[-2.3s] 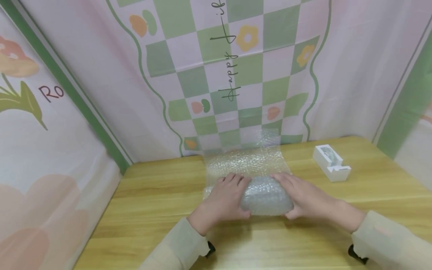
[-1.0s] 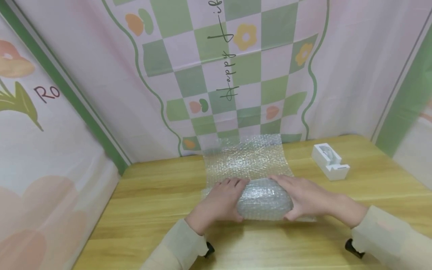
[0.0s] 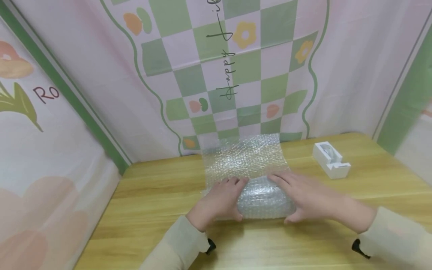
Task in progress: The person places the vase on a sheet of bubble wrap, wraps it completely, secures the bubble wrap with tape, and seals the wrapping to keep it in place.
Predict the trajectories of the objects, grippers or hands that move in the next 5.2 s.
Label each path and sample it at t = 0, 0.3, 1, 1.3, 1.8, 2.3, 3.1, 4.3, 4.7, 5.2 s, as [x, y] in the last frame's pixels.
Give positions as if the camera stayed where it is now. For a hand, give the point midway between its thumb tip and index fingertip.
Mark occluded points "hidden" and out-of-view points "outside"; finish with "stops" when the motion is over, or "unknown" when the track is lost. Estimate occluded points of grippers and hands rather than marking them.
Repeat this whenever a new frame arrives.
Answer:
bubble-wrapped vase: [261, 196] [262, 195] [264, 199] [264, 200] [263, 201] [263, 200] [265, 200] [265, 204] stops
right hand: [284, 197] [285, 197] [287, 199] [287, 200] [286, 200] [287, 200] [288, 199] [289, 199] [288, 200] [292, 204]

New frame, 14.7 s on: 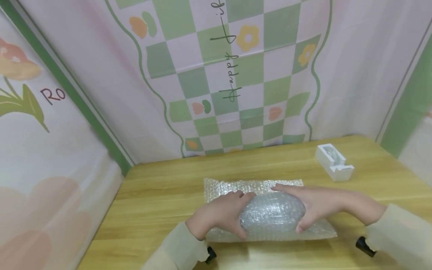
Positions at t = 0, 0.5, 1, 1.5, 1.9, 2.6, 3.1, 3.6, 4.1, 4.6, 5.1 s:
right hand: [293, 207] [296, 216] [298, 214] [299, 213] [299, 211] [299, 208] [299, 209] [300, 211] [299, 210] [296, 207] [295, 209]

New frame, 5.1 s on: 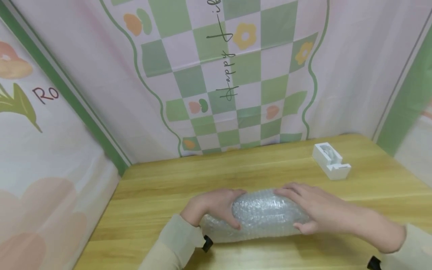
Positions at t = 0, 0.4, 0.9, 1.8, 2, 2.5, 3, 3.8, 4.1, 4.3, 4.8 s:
bubble-wrapped vase: [266, 214] [265, 213] [265, 211] [265, 209] [266, 208] [266, 206] stops

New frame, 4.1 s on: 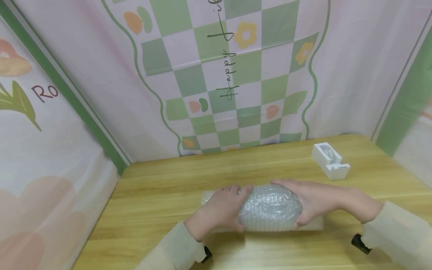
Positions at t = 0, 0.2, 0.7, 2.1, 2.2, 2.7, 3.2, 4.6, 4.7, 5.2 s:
bubble-wrapped vase: [267, 208] [268, 208] [267, 205] [266, 204] stops
left hand: [258, 207] [258, 207] [256, 204] [255, 201] [255, 201] [254, 199] [253, 196] [254, 200] stops
right hand: [292, 203] [292, 202] [290, 200] [288, 201] [288, 201] [288, 199] [288, 196] [288, 193] stops

